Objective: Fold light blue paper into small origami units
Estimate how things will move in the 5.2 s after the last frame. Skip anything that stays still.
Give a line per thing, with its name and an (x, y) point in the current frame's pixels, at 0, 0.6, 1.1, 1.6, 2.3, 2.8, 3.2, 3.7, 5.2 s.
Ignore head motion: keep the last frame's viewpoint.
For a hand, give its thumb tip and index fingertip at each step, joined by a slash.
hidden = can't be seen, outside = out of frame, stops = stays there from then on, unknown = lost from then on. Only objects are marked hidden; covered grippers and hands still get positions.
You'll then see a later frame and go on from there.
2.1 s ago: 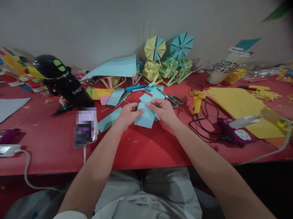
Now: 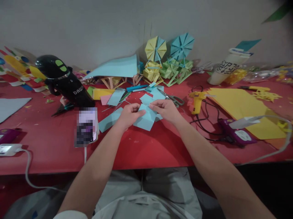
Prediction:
light blue creased paper square: (145, 117) (143, 114) (145, 109) (144, 108) (144, 108) (142, 108) (142, 108) (142, 105) (151, 110)
left hand: (149, 111)/(144, 112) (144, 108)/(141, 103) (138, 101)/(141, 101) (142, 107)/(140, 107) (140, 108)/(137, 103) (139, 108)/(139, 105) (138, 108)/(138, 105) (142, 107)/(141, 102) (148, 116)/(153, 107)
right hand: (148, 106)/(149, 109) (148, 107)/(147, 102) (143, 114)/(140, 103) (147, 105)/(154, 110) (150, 105)/(154, 105) (145, 111)/(148, 112) (147, 111)/(147, 111) (149, 112)/(140, 106) (154, 108)/(153, 102)

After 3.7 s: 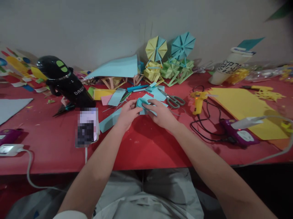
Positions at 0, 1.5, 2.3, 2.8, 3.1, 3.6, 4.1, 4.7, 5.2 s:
light blue creased paper square: (143, 105) (152, 110) (146, 115) (147, 111) (148, 108) (151, 106) (150, 106) (148, 105) (147, 107)
left hand: (142, 107)/(142, 102) (149, 116)/(154, 107) (142, 115)/(145, 114) (142, 108)/(140, 105) (147, 108)/(142, 101) (145, 106)/(143, 104) (142, 106)/(143, 102) (139, 106)/(137, 104) (140, 108)/(137, 101)
right hand: (149, 112)/(141, 106) (155, 108)/(154, 102) (147, 118)/(153, 114) (146, 111)/(151, 110) (148, 104)/(150, 105) (147, 107)/(150, 105) (148, 108)/(151, 106) (149, 109)/(152, 106) (149, 111)/(159, 109)

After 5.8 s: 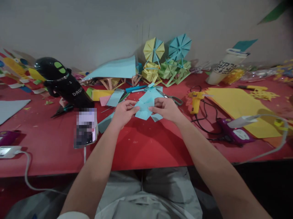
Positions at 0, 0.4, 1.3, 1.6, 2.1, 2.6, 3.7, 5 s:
right hand: (147, 111)/(155, 108) (148, 111)/(155, 108) (146, 108)/(148, 110) (145, 110)/(147, 111) (145, 109)/(149, 111) (145, 108)/(148, 111) (143, 110)/(147, 113) (145, 109)/(145, 111)

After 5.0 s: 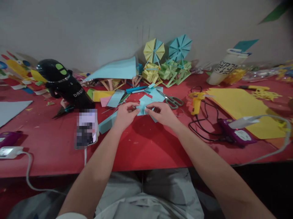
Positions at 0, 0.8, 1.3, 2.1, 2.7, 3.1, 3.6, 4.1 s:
light blue creased paper square: (142, 109) (143, 110) (142, 110) (144, 103) (143, 110) (143, 108) (144, 113) (144, 113)
left hand: (141, 109)/(141, 106) (145, 111)/(144, 108) (141, 107)/(141, 104) (138, 104)/(137, 100) (142, 111)/(141, 105) (143, 108)/(140, 104) (143, 106)/(143, 106) (142, 107)/(141, 107)
right hand: (145, 110)/(145, 111) (145, 109)/(147, 112) (143, 111)/(141, 110) (144, 104)/(149, 103) (149, 111)/(143, 105) (148, 103)/(151, 104) (144, 107)/(146, 106) (145, 107)/(146, 108)

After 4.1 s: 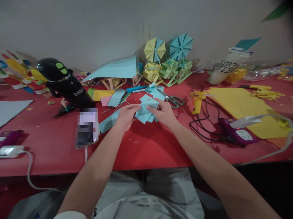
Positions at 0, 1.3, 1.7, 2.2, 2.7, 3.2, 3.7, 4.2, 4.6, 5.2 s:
light blue creased paper square: (145, 113) (145, 113) (145, 112) (144, 107) (149, 112) (151, 112) (148, 114) (148, 115) stops
left hand: (142, 106)/(141, 107) (141, 103)/(141, 106) (142, 103)/(141, 106) (137, 101)/(137, 102) (144, 112)/(146, 108) (147, 109)/(145, 112) (146, 111)/(145, 110) (146, 111)/(146, 112) stops
right hand: (146, 107)/(147, 107) (146, 109)/(150, 112) (145, 115)/(150, 114) (147, 107)/(149, 100) (151, 107)/(145, 104) (152, 99)/(148, 104) (149, 113)/(146, 110) (148, 109)/(146, 112) stops

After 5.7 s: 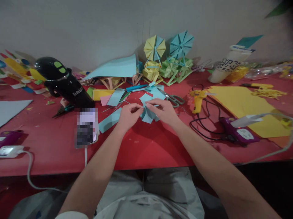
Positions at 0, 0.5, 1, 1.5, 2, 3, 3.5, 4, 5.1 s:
light blue creased paper square: (148, 113) (143, 108) (143, 108) (142, 109) (143, 108) (144, 105) (144, 103) (144, 103) (147, 102)
left hand: (145, 108)/(145, 111) (140, 104)/(139, 105) (141, 104)/(140, 104) (139, 104)/(138, 106) (138, 103)/(138, 104) (136, 101)/(137, 103) (134, 100)/(135, 103) (136, 99)/(137, 102) (143, 105)/(141, 105)
right hand: (147, 105)/(144, 106) (142, 111)/(139, 106) (144, 108)/(139, 104) (143, 110)/(137, 106) (143, 111)/(137, 107) (154, 106)/(159, 107) (152, 102)/(157, 104) (146, 104)/(148, 109) (145, 108)/(149, 107)

